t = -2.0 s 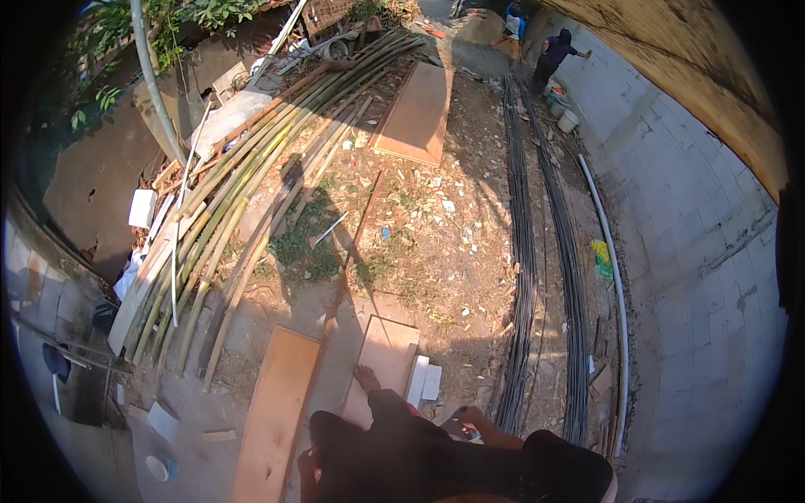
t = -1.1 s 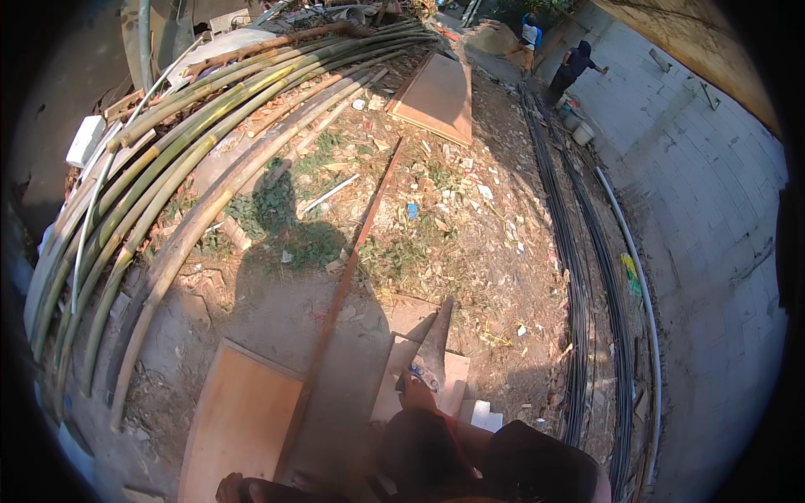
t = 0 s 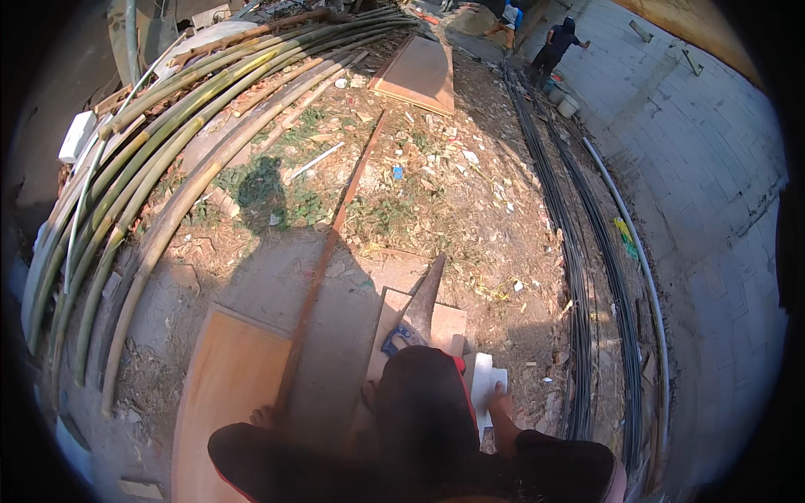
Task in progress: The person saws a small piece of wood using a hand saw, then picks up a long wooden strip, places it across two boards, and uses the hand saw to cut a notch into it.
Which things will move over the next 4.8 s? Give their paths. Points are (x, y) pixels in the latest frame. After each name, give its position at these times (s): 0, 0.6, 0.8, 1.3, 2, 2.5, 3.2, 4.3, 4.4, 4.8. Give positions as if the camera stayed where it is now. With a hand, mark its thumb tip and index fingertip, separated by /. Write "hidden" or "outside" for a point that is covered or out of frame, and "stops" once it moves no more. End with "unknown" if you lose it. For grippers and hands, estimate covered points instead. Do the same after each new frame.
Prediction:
hand saw with blue handle: (418, 311) (418, 311) (418, 311) (418, 311) (418, 311) (418, 311) (422, 312) (358, 256) (356, 246) (349, 275)
white rectangular block: (484, 384) (500, 380) (499, 379) (509, 372) (327, 299) (316, 315) (323, 319) stops
wide light wooden plank: (226, 409) (223, 426) (218, 422) (212, 415) (230, 377) (224, 381) (208, 384) (266, 335) stops
long reddish-brown wooden strip: (337, 224) (323, 250) (308, 257) (300, 261) (323, 220) (330, 218) (335, 192) (361, 167) stops
left hand: (275, 406)/(266, 405) (277, 423)/(263, 414) (263, 420)/(249, 411) (253, 420)/(241, 410) (272, 380)/(258, 367) (284, 379)/(270, 369) (291, 367)/(279, 359) (245, 289)/(238, 291) (254, 273)/(249, 275) (282, 291)/(260, 296)
right hand: (494, 383)/(509, 389) (496, 401)/(520, 385) (494, 406)/(518, 383) (512, 391)/(539, 367) (342, 323)/(350, 279) (333, 344)/(335, 301) (392, 361)/(405, 340) (390, 290)/(394, 263) (387, 285)/(390, 250) (388, 313)/(378, 287)

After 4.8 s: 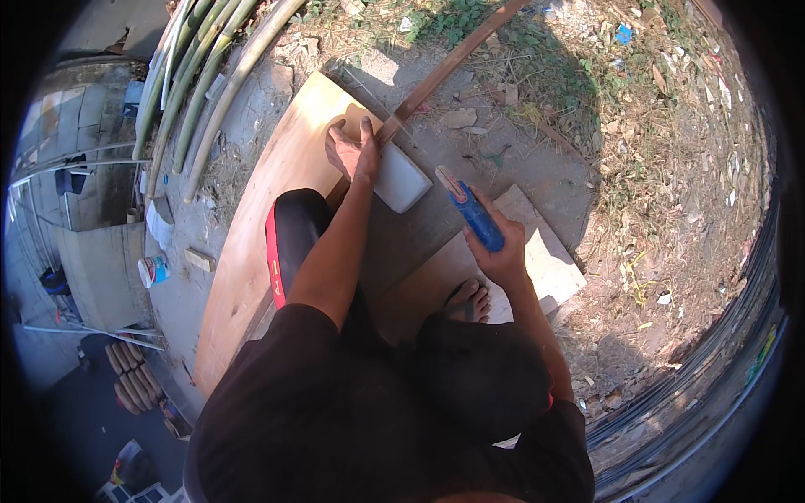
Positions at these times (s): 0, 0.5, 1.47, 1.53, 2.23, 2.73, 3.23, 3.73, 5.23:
hand saw with blue handle: (421, 156) (410, 149) (414, 156) (422, 165) (394, 136) (408, 143) (398, 131) (392, 132) (443, 169)
left hand: (372, 122)/(346, 120) (390, 131)/(354, 116) (383, 133)/(353, 112) (384, 133)/(355, 112) (383, 130)/(354, 111) (374, 130)/(341, 119) stops
right hand: (466, 227)/(474, 185) (461, 220)/(461, 172) (461, 224)/(458, 172) (473, 240)/(470, 189) (455, 223)/(451, 166) (463, 215)/(454, 166) (457, 196)/(448, 151) (454, 206)/(446, 159) (497, 243)/(484, 202)

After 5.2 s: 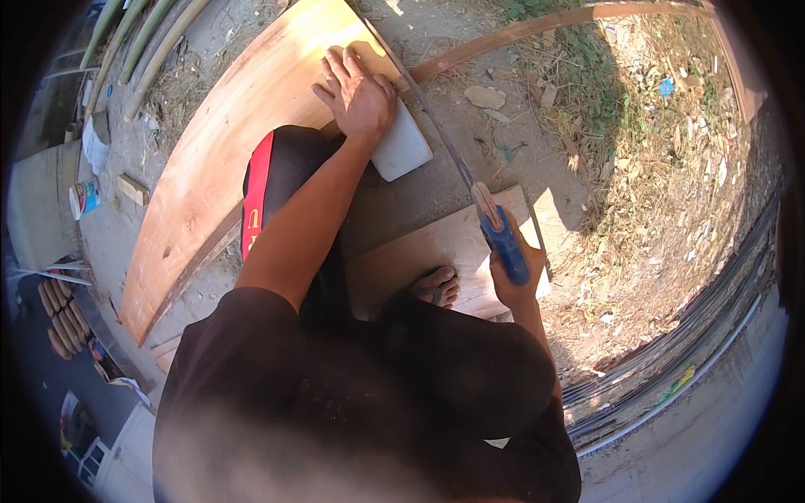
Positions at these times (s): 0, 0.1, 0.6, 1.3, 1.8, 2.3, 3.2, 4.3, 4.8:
hand saw with blue handle: (453, 151) (467, 179) (450, 149) (429, 137) (438, 145) (471, 194) (437, 135) (446, 152) (464, 193)
right hand: (493, 249)/(494, 206) (499, 255)/(497, 212) (491, 227)/(493, 179) (477, 240)/(485, 190) (474, 243)/(485, 190) (489, 282)/(501, 236) (469, 235)/(481, 185) (484, 250)/(492, 200) (488, 265)/(494, 220)

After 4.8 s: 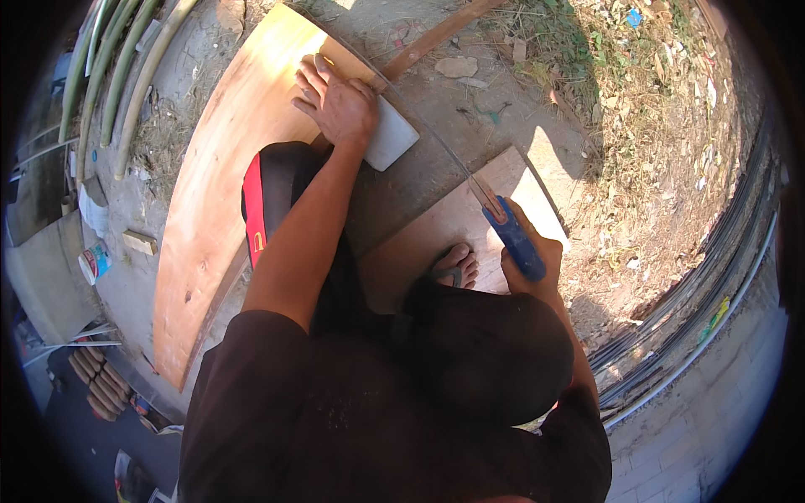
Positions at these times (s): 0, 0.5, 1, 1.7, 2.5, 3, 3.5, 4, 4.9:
hand saw with blue handle: (458, 163) (458, 162) (431, 124) (432, 105) (411, 119) (432, 136) (423, 132) (398, 92) (390, 86)
left hand: (351, 79)/(313, 56) (352, 80)/(314, 57) (349, 80)/(315, 57) (351, 80)/(316, 60) (360, 89)/(319, 62) (372, 84)/(327, 56) (357, 82)/(315, 59) (333, 84)/(295, 67) (333, 80)/(298, 62)
right hand: (500, 230)/(495, 183) (498, 232)/(499, 184) (481, 220)/(487, 170) (479, 205)/(496, 145) (467, 218)/(470, 157) (484, 215)/(481, 160) (477, 218)/(474, 157) (464, 194)/(458, 130) (457, 182)/(446, 125)

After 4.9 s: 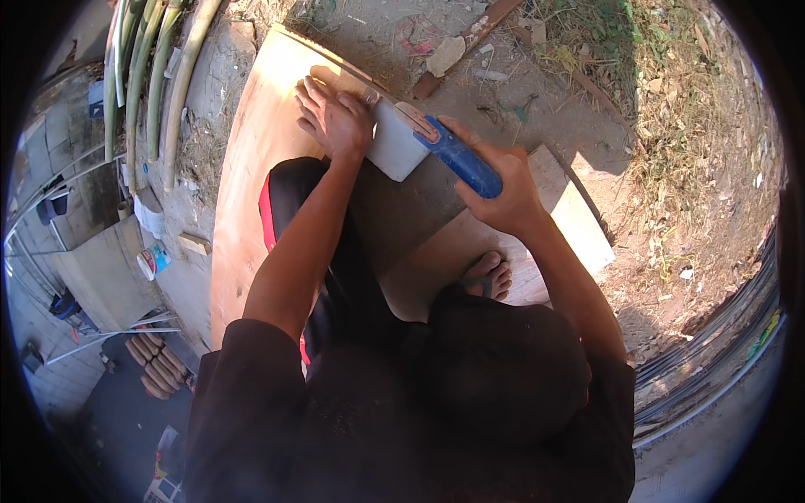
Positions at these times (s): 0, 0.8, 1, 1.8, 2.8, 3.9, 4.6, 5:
hand saw with blue handle: (387, 98) (428, 85) (477, 125) (524, 220) (520, 111) (517, 149) (513, 144) (517, 138)
left hand: (346, 91)/(308, 77) (347, 94)/(312, 76) (342, 95)/(309, 80) (346, 97)/(308, 84) (360, 113)/(326, 90) (360, 108)/(328, 84) stops
right hand: (472, 195)/(453, 134) (496, 213)/(484, 150) (511, 242)/(510, 182) (538, 267)/(543, 226) (498, 210)/(488, 155) (510, 252)/(510, 200) (502, 254)/(506, 201) (497, 245)/(497, 191)

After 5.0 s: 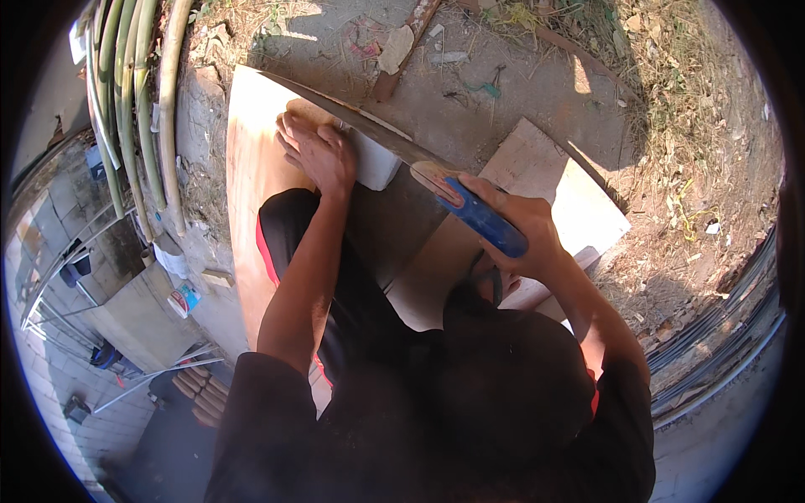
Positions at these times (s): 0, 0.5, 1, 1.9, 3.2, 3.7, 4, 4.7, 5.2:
hand saw with blue handle: (398, 145) (447, 175) (405, 132) (399, 79) (613, 74) stops
long reddish-brown wooden strip: (425, 11) (425, 11) (425, 11) (425, 11) outside outside outside hidden hidden
right hand: (489, 240)/(473, 183) (505, 272)/(498, 209) (489, 225)/(475, 160) (476, 166)/(466, 111) outside outside outside/(490, 5) (480, 48)/(480, 16) (521, 220)/(520, 202)

